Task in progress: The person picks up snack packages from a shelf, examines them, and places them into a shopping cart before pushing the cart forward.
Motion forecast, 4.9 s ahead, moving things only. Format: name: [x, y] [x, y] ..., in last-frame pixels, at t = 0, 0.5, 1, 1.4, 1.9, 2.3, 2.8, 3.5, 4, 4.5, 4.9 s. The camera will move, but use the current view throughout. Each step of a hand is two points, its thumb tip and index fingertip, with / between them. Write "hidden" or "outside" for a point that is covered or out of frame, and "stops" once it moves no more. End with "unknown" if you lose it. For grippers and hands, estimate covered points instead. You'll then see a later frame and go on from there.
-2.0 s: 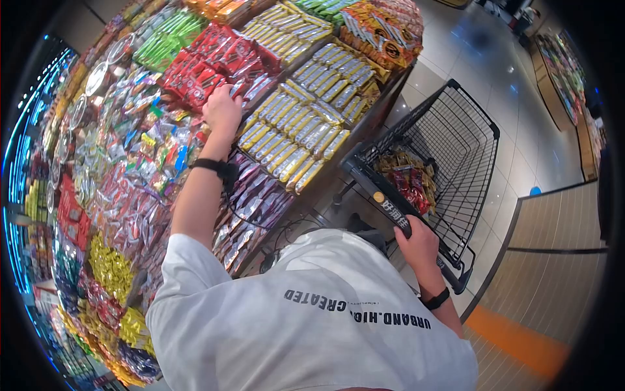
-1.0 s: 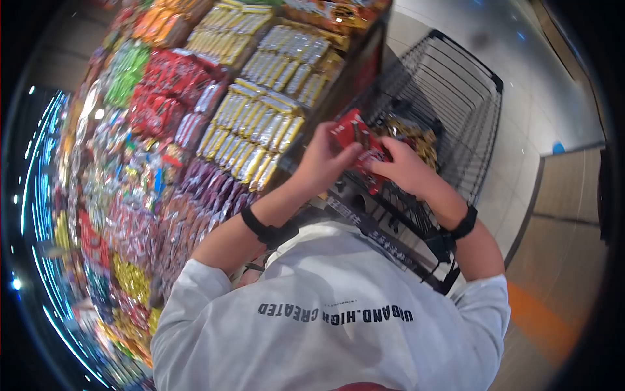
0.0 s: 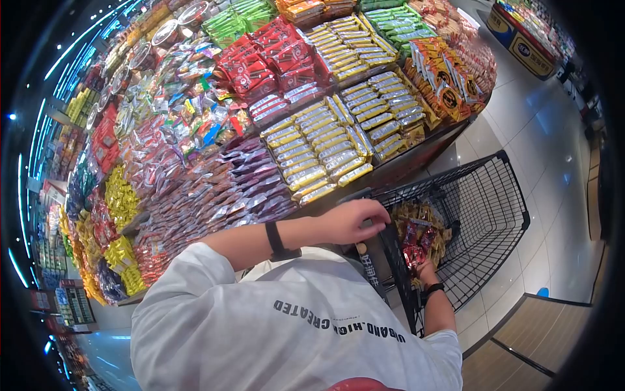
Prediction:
red snack packet: hidden hidden [319, 64] [321, 61] [315, 55] [356, 65] [411, 220] [445, 229] [426, 235] [414, 249] [415, 250]
left hand: [382, 229]/[386, 223] [330, 112]/[330, 113] [333, 75]/[322, 77] [336, 75]/[328, 78] [330, 71]/[325, 73] [349, 81]/[341, 83] [373, 221]/[372, 214] [378, 215]/[377, 211] [376, 210]/[374, 206] stops
right hand: [416, 263]/[419, 263] [422, 264]/[427, 267] [418, 244]/[417, 247] [412, 248]/[412, 248] [411, 246]/[413, 244] [407, 239]/[410, 235] [451, 217]/[419, 212] [452, 239]/[453, 231] [432, 239]/[432, 241] [425, 245]/[421, 243] [423, 244]/[420, 248]

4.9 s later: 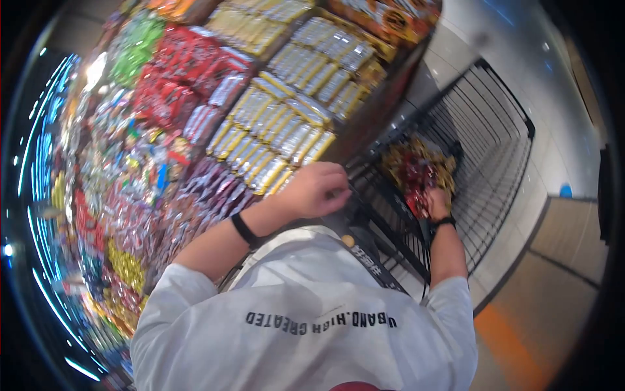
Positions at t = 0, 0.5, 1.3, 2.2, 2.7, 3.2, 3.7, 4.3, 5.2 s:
red snack packet: hidden [176, 79] [176, 79] [161, 71] [188, 78] [344, 128] [419, 177] [442, 184] [424, 187]
left hand: [345, 195]/[342, 190] [334, 188]/[329, 185] [184, 90]/[181, 90] [174, 74]/[174, 74] [194, 92]/[197, 92] [303, 121]/[300, 130] [364, 174]/[366, 164] [357, 199]/[357, 196] [353, 195]/[354, 193]
right hand: [426, 186]/[425, 191] [429, 169]/[424, 173] [363, 227]/[372, 205] [371, 217]/[374, 209] [368, 216]/[373, 207] [394, 192]/[397, 178] [444, 182]/[443, 166] [455, 179]/[454, 183] [430, 178]/[428, 182]

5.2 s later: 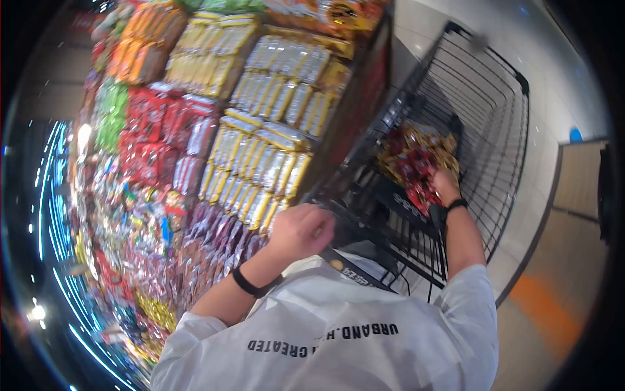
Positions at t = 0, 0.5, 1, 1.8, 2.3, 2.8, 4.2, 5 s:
red snack packet: [151, 164] [151, 164] [151, 164] [147, 165] [142, 178] [227, 173] [414, 178] hidden
left hand: [329, 221]/[329, 220] [310, 221]/[312, 215] [152, 175]/[142, 176] [151, 176]/[134, 175] [145, 194]/[127, 194] [220, 201]/[189, 181] [338, 223]/[337, 217] [254, 185]/[252, 181]
right hand: [429, 166]/[427, 172] [434, 164]/[433, 168] [433, 172]/[429, 174] [425, 182]/[424, 181] [423, 177]/[419, 178] [371, 183]/[369, 170] [413, 170]/[411, 172] [423, 165]/[425, 168]

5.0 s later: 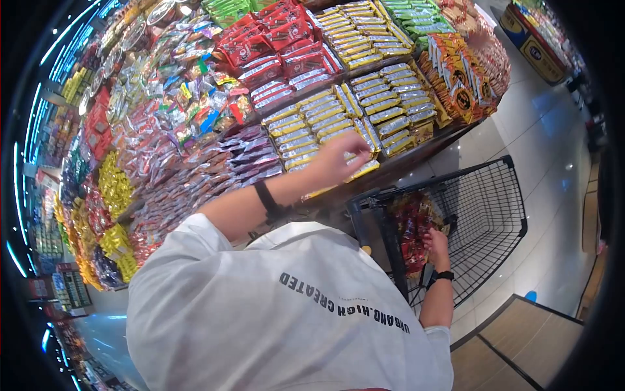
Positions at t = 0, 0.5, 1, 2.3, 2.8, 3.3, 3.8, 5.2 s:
red snack packet: [260, 65] [260, 65] [261, 65] [409, 192] [420, 218] [424, 225] [417, 223] [412, 229]
left hand: [366, 156]/[365, 152] [296, 74]/[288, 62] [295, 70]/[291, 60] [392, 178]/[393, 169] [400, 214]/[407, 200] [402, 208]/[400, 217] [395, 197]/[395, 217] [390, 194]/[391, 209]
right hand: [432, 229]/[431, 232] [448, 230]/[443, 231] [440, 231]/[436, 230] [434, 228]/[429, 222] [435, 232]/[432, 221] [436, 238]/[430, 229] [434, 239]/[425, 233] [429, 251]/[423, 249]

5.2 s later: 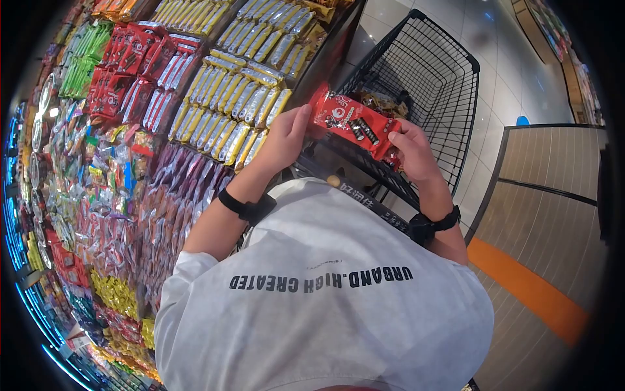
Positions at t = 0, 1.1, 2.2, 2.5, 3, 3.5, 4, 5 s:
red snack packet: [355, 122] [389, 144] [382, 156] [382, 156] [382, 156] [382, 156] [382, 156] hidden
red snack packet: hidden hidden [106, 100] [106, 100] [111, 95] [105, 100] [73, 118] [346, 130]
left hand: [307, 105]/[322, 119] [325, 123]/[329, 124] [146, 90]/[150, 91] [105, 107]/[99, 116] [101, 108]/[102, 113] [92, 113]/[97, 113] [75, 125]/[80, 124] [303, 120]/[306, 112]
right hand: [389, 131]/[381, 134] [388, 128]/[384, 134] [397, 111]/[393, 114] [399, 108]/[395, 113] [399, 108]/[394, 113] [397, 108]/[392, 112] [391, 102]/[385, 107] [361, 136]/[357, 122]

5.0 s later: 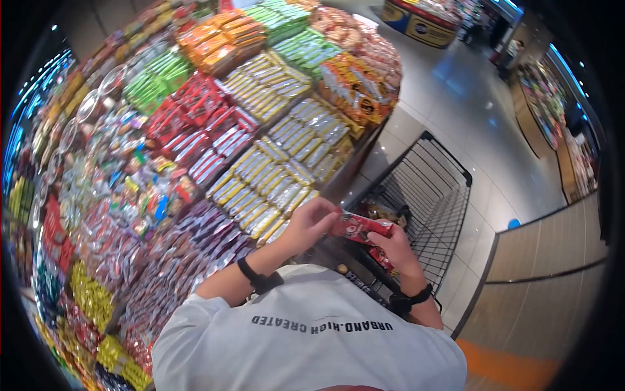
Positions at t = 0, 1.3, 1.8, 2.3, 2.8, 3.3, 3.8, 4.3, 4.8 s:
left hand: [336, 216]/[338, 211] [361, 230]/[359, 227] [361, 234]/[360, 225] [362, 234]/[360, 228] [366, 236]/[362, 231] [363, 237]/[362, 235] [362, 227]/[361, 235] [362, 222]/[362, 230] [366, 231]/[365, 229]
right hand: [371, 235]/[369, 225] [377, 232]/[373, 229] [378, 232]/[374, 229] [380, 234]/[378, 232] [384, 235]/[381, 235] [382, 235]/[381, 236] [382, 233]/[380, 233] [380, 230]/[376, 230] [380, 228]/[375, 228]

